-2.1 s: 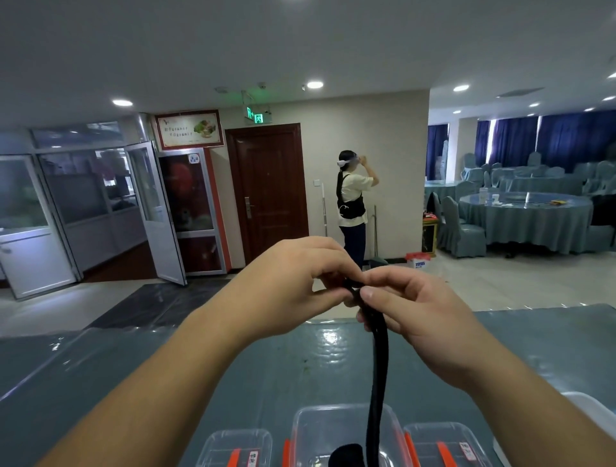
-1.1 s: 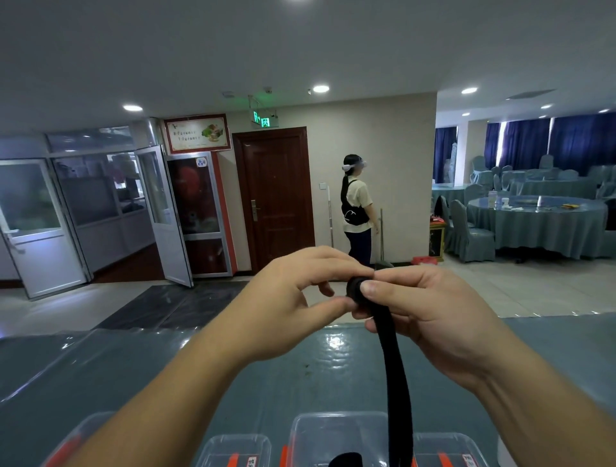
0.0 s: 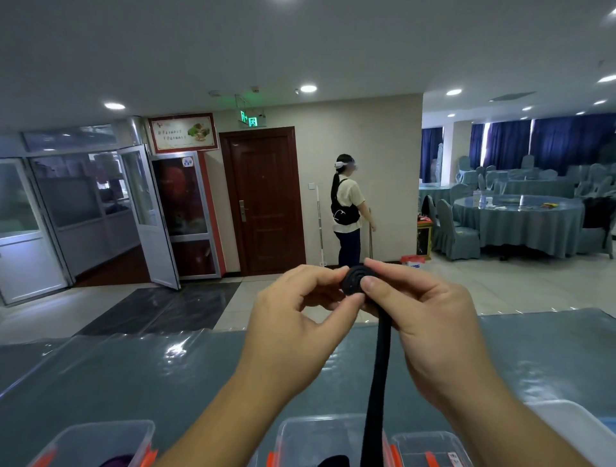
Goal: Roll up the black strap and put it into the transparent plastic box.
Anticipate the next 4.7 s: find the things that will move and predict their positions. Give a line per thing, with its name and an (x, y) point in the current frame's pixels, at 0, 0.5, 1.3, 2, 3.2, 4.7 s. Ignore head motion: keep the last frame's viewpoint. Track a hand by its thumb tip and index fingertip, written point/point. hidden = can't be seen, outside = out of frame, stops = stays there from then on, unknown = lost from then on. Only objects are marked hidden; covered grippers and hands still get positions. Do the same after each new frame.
black strap: (383, 332) (379, 337) (346, 313) (348, 291) (359, 295) (363, 291)
left hand: (354, 295)/(349, 275) (342, 300)/(348, 276) (344, 316)/(352, 305) (345, 297)/(346, 284) (349, 302)/(358, 279) (360, 291)/(361, 275)
right hand: (365, 284)/(363, 261) (364, 291)/(367, 287) (358, 317)/(346, 297) (361, 295)/(354, 269) (373, 293)/(367, 269) (384, 296)/(380, 266)

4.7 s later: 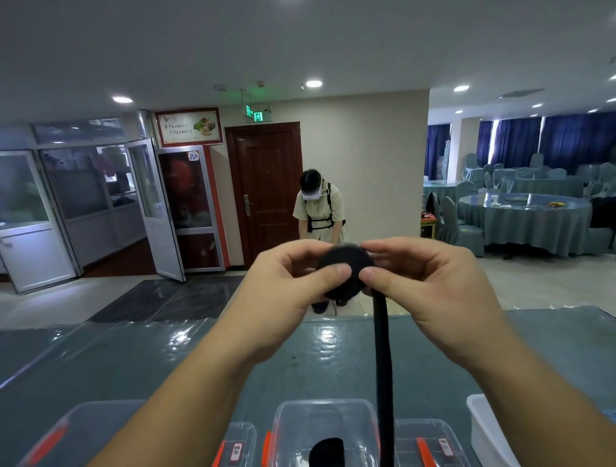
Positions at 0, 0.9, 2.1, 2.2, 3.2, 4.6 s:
black strap: (347, 272) (340, 292) (334, 280) (336, 281) (344, 286) (334, 290)
left hand: (345, 271)/(346, 257) (338, 296)/(347, 277) (340, 287)/(337, 263) (340, 288)/(334, 264) (336, 289)/(339, 271) (332, 290)/(334, 269)
right hand: (366, 276)/(363, 249) (359, 289)/(353, 262) (360, 281)/(357, 255) (363, 282)/(358, 255) (369, 278)/(367, 258) (362, 287)/(360, 266)

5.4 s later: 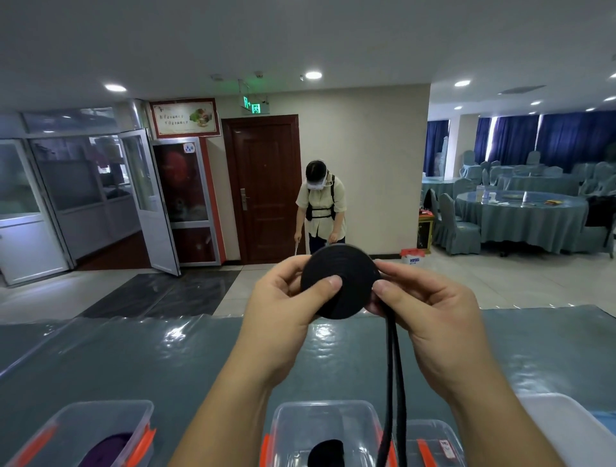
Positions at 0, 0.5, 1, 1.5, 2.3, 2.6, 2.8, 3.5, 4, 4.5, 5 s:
black strap: (342, 281) (348, 291) (346, 288) (354, 311) (350, 318) (344, 308) (344, 308) (346, 306) (351, 309) (357, 320) (352, 313)
left hand: (337, 286)/(334, 266) (344, 292)/(342, 268) (341, 294)/(336, 264) (349, 319)/(343, 284) (344, 320)/(348, 301) (342, 315)/(338, 288) (342, 314)/(338, 289) (341, 311)/(341, 288) (344, 316)/(341, 294) (351, 324)/(350, 299) (348, 323)/(342, 291)
right hand: (379, 288)/(375, 264) (380, 286)/(379, 264) (379, 294)/(379, 269) (387, 300)/(387, 280) (385, 308)/(382, 287) (386, 306)/(382, 286) (378, 311)/(377, 285) (387, 315)/(382, 287) (394, 313)/(390, 289) (394, 315)/(392, 290) (397, 319)/(391, 293)

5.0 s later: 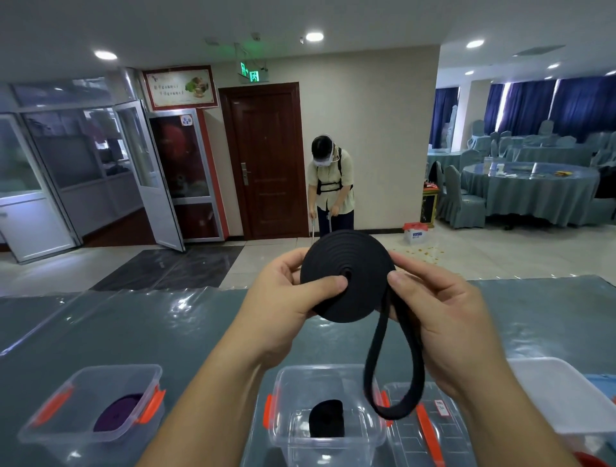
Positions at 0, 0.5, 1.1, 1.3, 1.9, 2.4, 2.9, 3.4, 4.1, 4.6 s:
black strap: (347, 275) (352, 276) (357, 295) (359, 292) (357, 294) (365, 294) (368, 304) (385, 325) (370, 370) (332, 405)
left hand: (343, 284)/(338, 254) (351, 287)/(345, 263) (356, 297)/(349, 271) (357, 298)/(349, 273) (352, 287)/(350, 274) (361, 297)/(357, 277) (360, 300)/(358, 284) (382, 318)/(377, 311) (367, 366)/(367, 357) (314, 392)/(319, 392)
right hand: (393, 281)/(388, 255) (395, 284)/(391, 258) (400, 285)/(396, 266) (400, 285)/(399, 264) (408, 287)/(401, 271) (414, 285)/(406, 268) (427, 299)/(416, 287) (430, 337)/(428, 314) (406, 380)/(407, 350) (353, 401)/(351, 379)

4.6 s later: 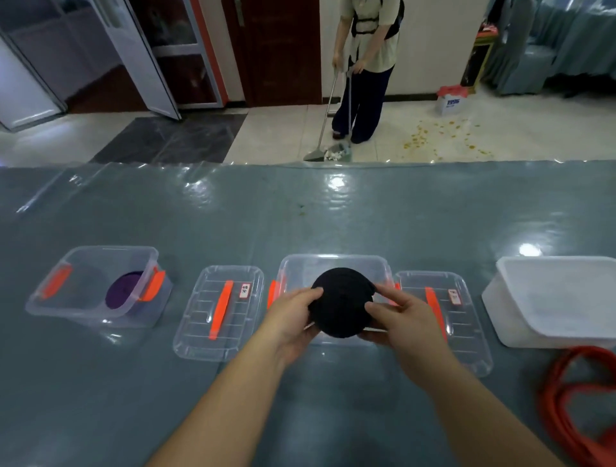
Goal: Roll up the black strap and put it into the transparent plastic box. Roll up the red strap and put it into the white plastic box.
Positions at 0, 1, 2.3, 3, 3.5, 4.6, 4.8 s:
red strap: (576, 403) (576, 403) (576, 403) (576, 403) (576, 403) (581, 438) (565, 437)
left hand: (322, 293)/(327, 293) (318, 305)/(324, 297) (323, 306)/(326, 305) (421, 390)/(427, 377) outside outside (601, 456)/(592, 442)
right hand: (368, 306)/(367, 283) (352, 307)/(347, 294) (353, 303)/(348, 304) (490, 437)/(485, 414) outside outside outside

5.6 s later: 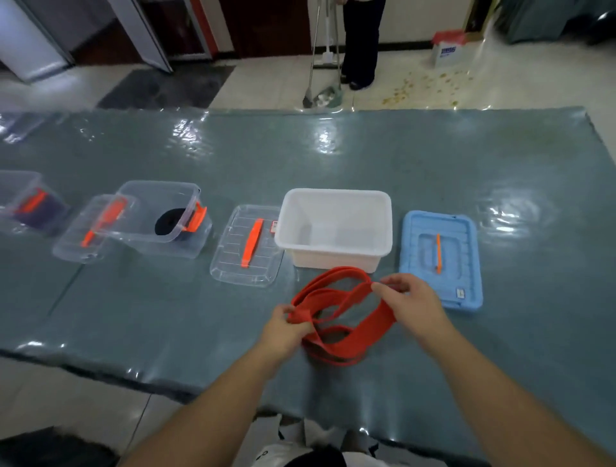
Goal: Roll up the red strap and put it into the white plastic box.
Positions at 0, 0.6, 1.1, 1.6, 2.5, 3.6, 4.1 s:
red strap: (339, 316) (358, 286) (343, 229) (321, 132) (350, 118) (339, 75) (340, 65)
left hand: (315, 332)/(298, 316) (362, 264)/(358, 205) (346, 144)/(347, 106) outside outside outside outside
right hand: (372, 287)/(379, 287) (326, 158)/(349, 194) outside/(359, 87) outside outside unknown

